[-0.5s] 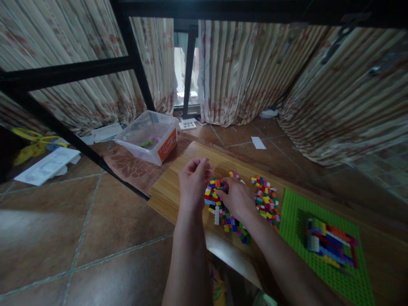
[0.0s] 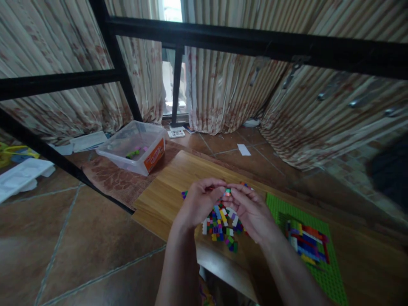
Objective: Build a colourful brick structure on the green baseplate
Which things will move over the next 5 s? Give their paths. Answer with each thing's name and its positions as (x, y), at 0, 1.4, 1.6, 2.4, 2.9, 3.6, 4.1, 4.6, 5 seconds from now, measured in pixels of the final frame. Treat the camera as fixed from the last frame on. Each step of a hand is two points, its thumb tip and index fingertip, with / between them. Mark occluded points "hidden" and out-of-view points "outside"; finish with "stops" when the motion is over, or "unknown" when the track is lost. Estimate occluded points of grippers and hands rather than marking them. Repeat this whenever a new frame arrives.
small light blue brick: (228, 191) hidden (338, 214) (330, 235) (305, 239) (297, 237) hidden hidden hidden
left hand: (228, 188)/(229, 188) (290, 210)/(280, 214) (298, 215)/(290, 216) (292, 232)/(294, 231) (292, 237)/(296, 237) (293, 237)/(296, 241) (299, 233)/(290, 228) (295, 232)/(288, 227) (287, 214)/(286, 221)
right hand: (231, 190)/(227, 188) (275, 215)/(271, 204) (345, 222)/(337, 214) (334, 241)/(324, 231) (311, 245)/(301, 236) (305, 243)/(295, 236) (310, 239)/(306, 242) (309, 238)/(304, 242) (337, 237)/(328, 240)

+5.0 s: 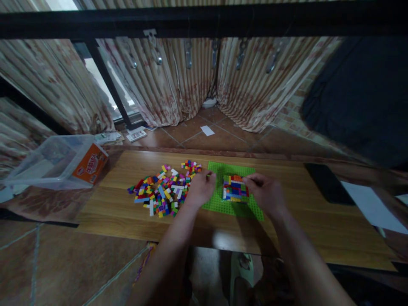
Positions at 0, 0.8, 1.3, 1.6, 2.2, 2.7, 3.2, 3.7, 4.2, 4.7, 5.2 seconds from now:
small white brick: (194, 201) (194, 201) (195, 202) (191, 203) (181, 206) stops
left hand: (214, 175)/(217, 180) (169, 155)/(172, 159) (175, 158)/(176, 162) (170, 158)/(171, 161) (135, 160)/(138, 159) (108, 166)/(110, 166) (104, 169)/(105, 169) (96, 170)/(99, 172) (93, 172)/(95, 173) (100, 172)/(97, 171) (105, 169)/(103, 169)
right hand: (244, 178)/(242, 182) (206, 196)/(204, 201) (199, 205)/(197, 205) (196, 204)/(193, 206) (193, 197)/(191, 200) (173, 195)/(172, 195) (176, 189)/(173, 191) (141, 210)/(143, 207) (161, 198)/(160, 196) (145, 203)/(148, 197) (146, 201)/(148, 199)

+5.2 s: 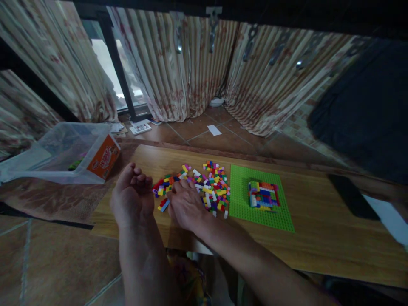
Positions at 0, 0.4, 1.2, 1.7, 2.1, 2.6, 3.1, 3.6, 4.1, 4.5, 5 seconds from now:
small white brick: (226, 214) (226, 214) (226, 214) (226, 214) (226, 214) (226, 214) (226, 214) (230, 209) (237, 206) (244, 201) (241, 201)
long light blue brick: (165, 206) (168, 202) (173, 198) stops
left hand: (133, 166)/(131, 166) (133, 168)/(133, 167) (131, 167)/(131, 169) (141, 164)/(140, 165) (147, 162)/(147, 165) (145, 163)/(144, 165) (152, 161)/(152, 163) (157, 162)/(157, 163) (193, 166)/(192, 169) (239, 196)/(239, 202) (235, 198)/(236, 208)
right hand: (169, 204)/(170, 201) (173, 203)/(173, 199) (218, 219)/(215, 219) (215, 229)/(213, 227) (209, 223)/(209, 225) (229, 211)/(226, 212) (227, 216)/(226, 210) (228, 215)/(226, 211) (234, 210)/(228, 202) (241, 202)/(239, 198) (238, 202)/(239, 199)

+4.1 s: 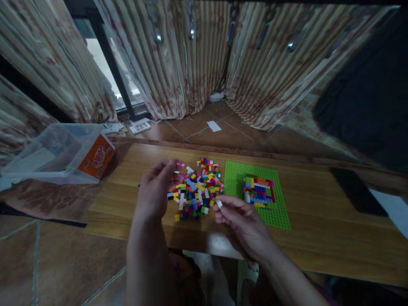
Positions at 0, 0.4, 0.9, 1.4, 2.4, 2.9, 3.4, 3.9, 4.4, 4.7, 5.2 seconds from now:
small white brick: (219, 204) (229, 199) (228, 199) (223, 194) hidden hidden hidden hidden hidden hidden (249, 186)
small orange brick: hidden hidden hidden hidden (214, 165) (269, 174) (256, 183) (251, 186) stops
left hand: (179, 163)/(179, 166) (229, 193)/(230, 200) (227, 195)/(228, 205) (220, 188)/(221, 200) (188, 167)/(192, 171) (233, 185)/(238, 184) (240, 188)/(244, 189) (244, 188)/(251, 188) stops
right hand: (222, 208)/(218, 199) (231, 199)/(230, 195) (229, 199)/(231, 196) (224, 196)/(225, 194) (218, 169)/(214, 169) (271, 171)/(268, 173) (260, 183)/(255, 185) (255, 184)/(251, 186) (257, 186)/(253, 187) (257, 185)/(252, 186) (260, 188)/(250, 186)

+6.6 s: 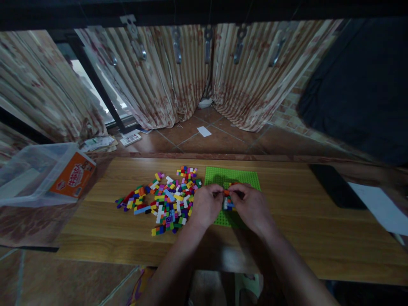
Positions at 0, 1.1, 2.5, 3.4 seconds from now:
right hand: (233, 191)/(227, 194) (233, 192)/(227, 194) (238, 187)/(234, 189) (239, 194)/(227, 194)

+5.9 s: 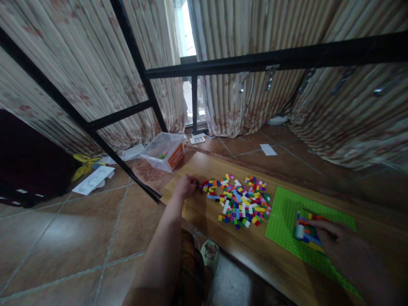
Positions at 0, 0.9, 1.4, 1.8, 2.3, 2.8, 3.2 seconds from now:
small green brick: hidden (312, 211) (343, 219) (345, 217) (341, 216) hidden hidden
left hand: (194, 185)/(199, 182) (311, 220)/(308, 220) (347, 222)/(342, 231) (346, 224)/(339, 223) (351, 222)/(336, 218) (308, 194)/(298, 194) (303, 199)/(302, 199)
right hand: (318, 228)/(307, 224) (319, 217)/(310, 210) (347, 225)/(335, 213) (341, 226)/(338, 212) (345, 220)/(333, 219) (326, 222)/(315, 220) (317, 221)/(306, 222)

